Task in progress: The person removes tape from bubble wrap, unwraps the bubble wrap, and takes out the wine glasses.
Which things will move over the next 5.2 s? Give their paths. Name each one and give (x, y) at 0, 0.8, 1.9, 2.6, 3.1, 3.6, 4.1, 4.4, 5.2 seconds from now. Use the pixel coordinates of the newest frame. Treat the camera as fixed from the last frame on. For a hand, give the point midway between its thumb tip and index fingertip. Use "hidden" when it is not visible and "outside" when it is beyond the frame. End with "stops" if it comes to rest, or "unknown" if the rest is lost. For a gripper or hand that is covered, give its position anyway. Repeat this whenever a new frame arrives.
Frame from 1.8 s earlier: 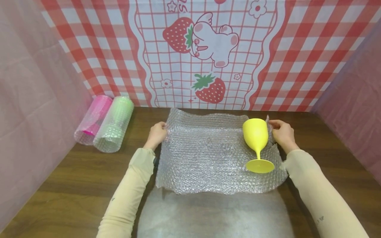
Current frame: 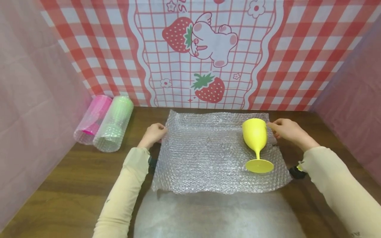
yellow plastic wine glass: (255, 140) (256, 140) (277, 123) (302, 113) (309, 111) (311, 111) stops
left hand: (170, 130) (170, 131) (169, 133) (168, 133) (169, 133) (168, 132) (168, 132) (167, 131) (147, 116)
right hand: (272, 125) (258, 122) (285, 108) (315, 100) (321, 103) (322, 103) (322, 103) (324, 101) (285, 99)

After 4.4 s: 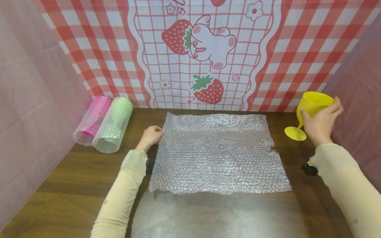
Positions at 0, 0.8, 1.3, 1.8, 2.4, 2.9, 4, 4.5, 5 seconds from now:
green plastic wine glass: (118, 118) (118, 118) (118, 118) (118, 118) (118, 117) (124, 116) (156, 111) (170, 113) (188, 117)
clear bubble wrap sheet: (114, 126) (114, 126) (114, 126) (114, 126) (114, 124) (121, 123) (152, 120) (165, 122) (182, 126)
left hand: (167, 132) (146, 117) (130, 114) (122, 121) (122, 125) (126, 123) (152, 117) (164, 120) (181, 124)
right hand: (322, 102) (283, 101) (250, 112) (226, 121) (209, 127) (201, 127) (198, 118) (197, 112) (205, 110)

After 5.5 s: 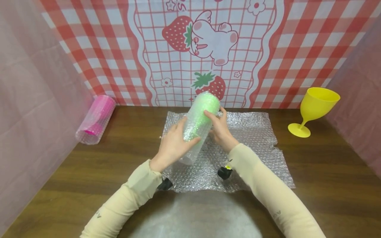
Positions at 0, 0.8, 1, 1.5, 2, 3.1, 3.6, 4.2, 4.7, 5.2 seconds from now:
green plastic wine glass: (203, 118) (216, 127) (220, 130) (222, 133) (222, 134) (219, 134) stops
clear bubble wrap sheet: (198, 128) (212, 141) (216, 145) (220, 149) stops
left hand: (196, 126) (213, 135) (217, 135) (220, 138) (218, 127) (215, 119) (213, 122) (214, 122) (215, 120) (211, 119)
right hand: (217, 109) (228, 119) (230, 122) (230, 127) (228, 126) stops

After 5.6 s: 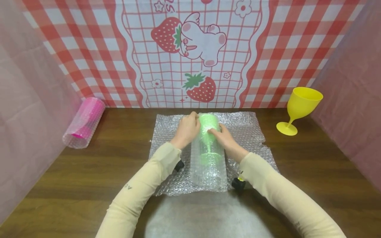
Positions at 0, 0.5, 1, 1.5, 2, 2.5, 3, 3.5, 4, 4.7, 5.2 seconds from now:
left hand: (201, 118) (201, 118) (197, 115) (196, 116) (192, 116) (189, 117) (195, 112) (202, 111) (200, 111) (196, 110) (193, 110)
right hand: (217, 126) (215, 116) (209, 119) (212, 119) (213, 120) (214, 121) (215, 121) (209, 117) (210, 119) (215, 118) (218, 117)

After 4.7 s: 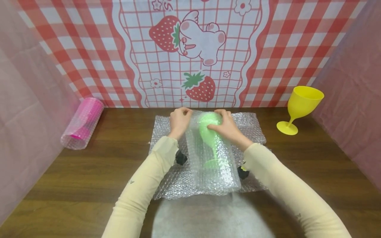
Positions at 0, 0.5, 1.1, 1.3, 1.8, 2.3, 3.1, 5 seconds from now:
clear bubble wrap sheet: (212, 153) (212, 152) (212, 151) (213, 151) (213, 150) (213, 149) (214, 148) (218, 147)
left hand: (195, 110) (192, 110) (190, 111) (189, 112) (187, 113) (184, 115) (181, 117) (179, 124)
right hand: (215, 118) (218, 117) (224, 115) (226, 116) (231, 115) (236, 116) (242, 120) (255, 115)

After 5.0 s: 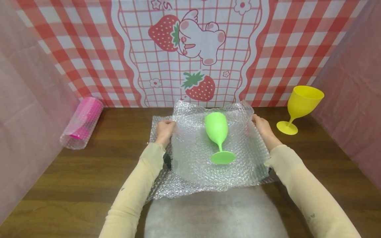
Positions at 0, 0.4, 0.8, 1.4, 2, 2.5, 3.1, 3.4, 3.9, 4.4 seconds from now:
green plastic wine glass: (217, 133) (215, 133) (215, 134) (212, 133) stops
left hand: (178, 123) (180, 122) (179, 129) stops
right hand: (255, 115) (258, 117) (260, 121) (261, 125) (261, 112) (247, 96) (228, 99) (217, 110) (213, 116) (215, 116)

